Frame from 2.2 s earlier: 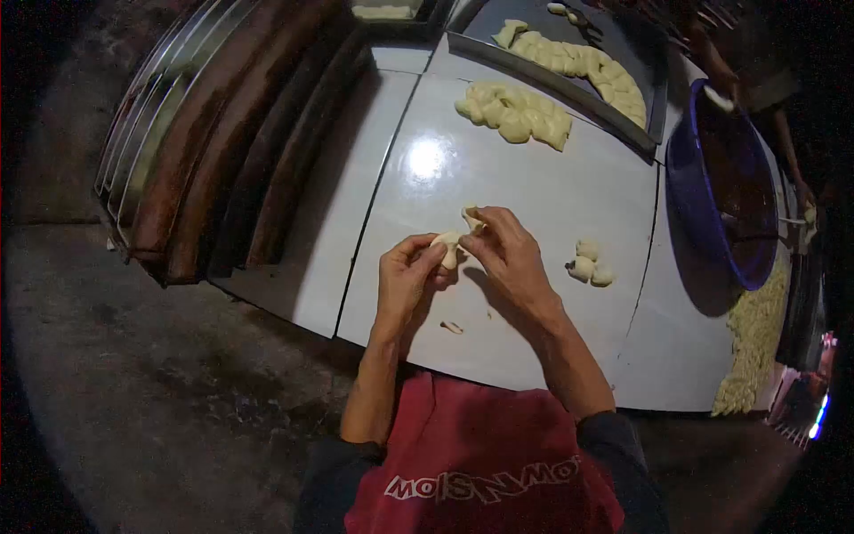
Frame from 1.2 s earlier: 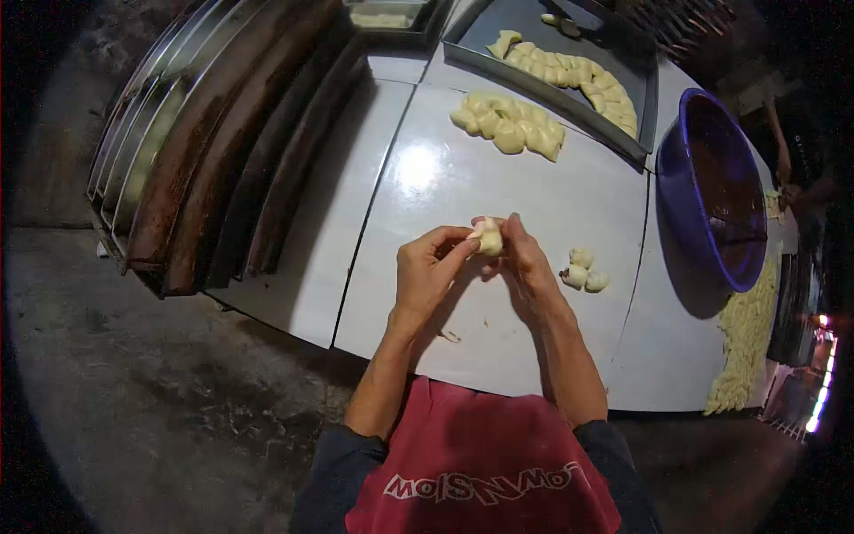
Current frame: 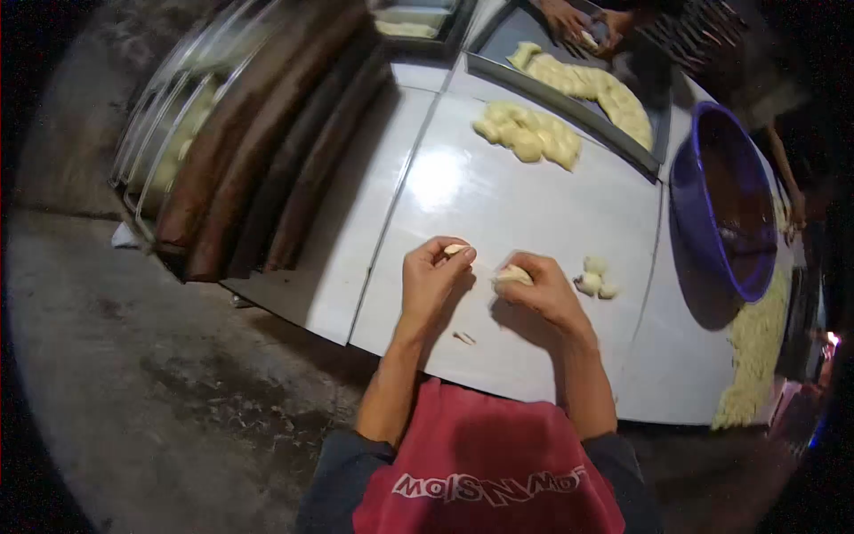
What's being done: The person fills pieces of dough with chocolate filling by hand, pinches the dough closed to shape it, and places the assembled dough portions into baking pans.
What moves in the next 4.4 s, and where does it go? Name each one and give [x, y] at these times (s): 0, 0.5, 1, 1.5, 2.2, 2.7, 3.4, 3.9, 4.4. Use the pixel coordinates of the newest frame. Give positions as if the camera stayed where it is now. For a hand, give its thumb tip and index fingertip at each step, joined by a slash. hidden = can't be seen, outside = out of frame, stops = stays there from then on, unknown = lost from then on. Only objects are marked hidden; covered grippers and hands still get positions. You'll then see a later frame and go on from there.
dough piece shaped into a filled bun: [514, 276] [526, 264] [532, 266] [615, 269] [704, 225] [670, 242] [617, 248] [624, 257] [618, 264]
small dough scrap: [455, 250] [467, 279] stops
left hand: [473, 251]/[471, 251] [491, 316]/[448, 234] [516, 256]/[523, 260] [649, 304]/[622, 217] [596, 264]/[595, 252] [673, 233]/[675, 238] [637, 225]/[629, 223] [632, 245]/[636, 240] [633, 256]/[630, 252]
right hand: [499, 285]/[501, 283] [522, 266]/[518, 248] [544, 263]/[544, 244] [647, 254]/[641, 245] [701, 225]/[699, 222] [696, 225]/[691, 218] [627, 249]/[622, 239] [638, 253]/[651, 247] [637, 267]/[646, 252]

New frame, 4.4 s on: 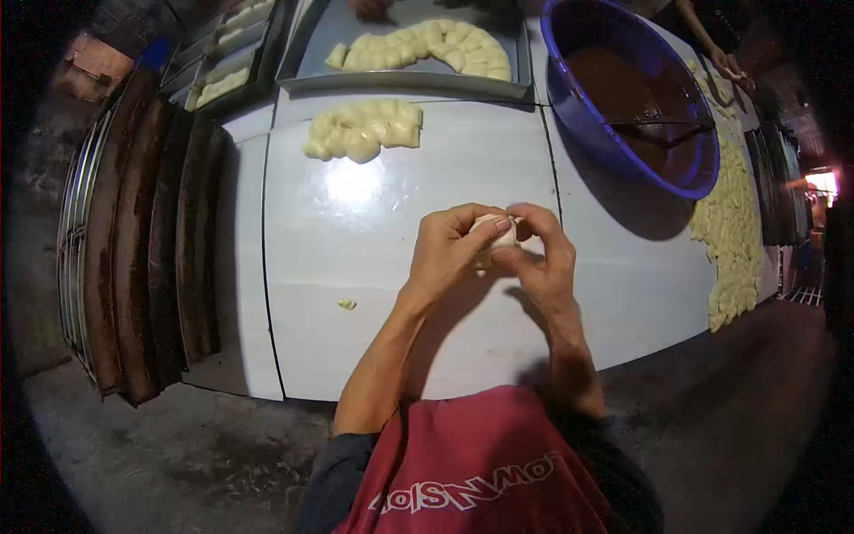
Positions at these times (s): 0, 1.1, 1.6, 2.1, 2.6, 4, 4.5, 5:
dough piece shaped into a filled bun: [495, 232] [462, 268] [418, 275] stops
dough piece shaped into a filled bun: hidden hidden hidden [437, 129] [495, 165] [492, 264] [460, 265] [645, 128]
dough piece shaped into a filled bun: hidden hidden hidden [414, 136] [462, 165] stops
small filled dough bun: hidden [465, 283] [422, 297] stops
left hand: [502, 222]/[503, 214] [436, 291]/[444, 256] [384, 237]/[372, 197] [390, 140]/[389, 112] [447, 170]/[450, 131] [533, 288]/[466, 192] [352, 283]/[309, 244] [325, 281]/[310, 257]
right hand: [506, 235]/[515, 211] [461, 293]/[459, 257] [417, 143]/[433, 125] [434, 138]/[442, 131] [480, 174]/[489, 153] [517, 236]/[502, 230] [453, 284]/[458, 276] [655, 110]/[652, 115]

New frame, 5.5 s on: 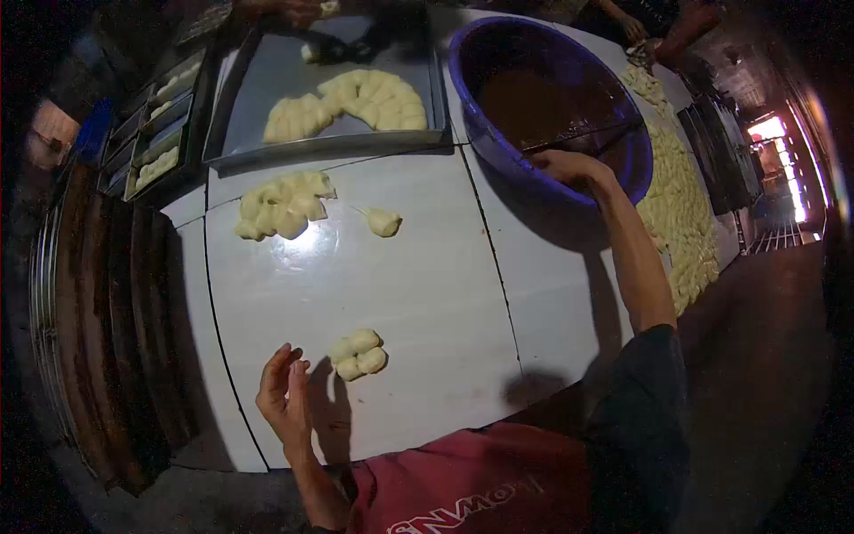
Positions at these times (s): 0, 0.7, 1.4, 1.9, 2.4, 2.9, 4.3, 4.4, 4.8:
dough piece shaped into a filled bun: [536, 162] [444, 266] [385, 317] [391, 316] [387, 346] [392, 342] stops
dough piece shaped into a filled bun: [383, 223] [383, 223] [383, 223] [383, 223] [383, 223] [383, 223] [420, 298] [439, 285] [538, 152]
left hand: [294, 365]/[285, 347] [420, 285]/[452, 267] [366, 297]/[374, 286] [374, 319]/[383, 302] [372, 336]/[381, 329] [390, 359]/[382, 337] [448, 304]/[393, 231] [484, 300]/[422, 223] [467, 283]/[456, 249]
right hand: [531, 174]/[532, 171] [456, 231]/[446, 227] [381, 316]/[379, 305] [380, 329]/[391, 303] [380, 358]/[378, 335] [398, 330]/[400, 315] [428, 294]/[425, 277] [461, 260]/[450, 255] [537, 126]/[537, 128]

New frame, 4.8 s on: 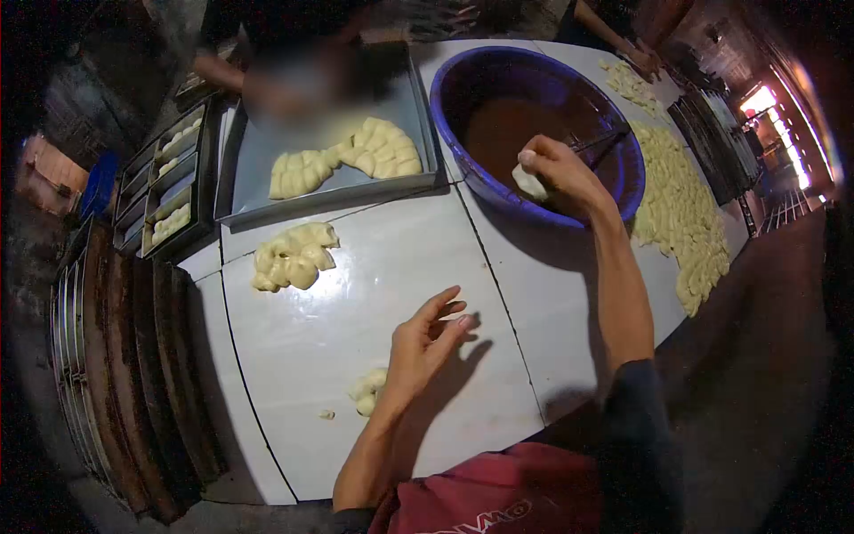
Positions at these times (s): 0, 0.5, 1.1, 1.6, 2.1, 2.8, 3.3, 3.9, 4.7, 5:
dough piece shaped into a filled bun: [530, 180] [527, 182] [413, 286] [398, 312] [395, 317] [393, 342] [390, 342] [396, 340] [406, 334] [409, 355]
left hand: [467, 320]/[456, 289] [456, 323]/[449, 299] [380, 301]/[387, 290] [374, 312]/[377, 299] [384, 333]/[386, 317] [375, 337]/[384, 336] [370, 338]/[380, 339] [374, 337]/[384, 340] [362, 345]/[359, 332] [392, 410]/[371, 368]
right hand: [522, 158]/[523, 158] [514, 156]/[513, 166] [412, 302]/[409, 267] [389, 312]/[387, 307] [398, 340]/[393, 317] [388, 348]/[380, 331] [397, 372]/[384, 359] [405, 354]/[400, 346] [401, 350]/[395, 318] [403, 369]/[395, 344]

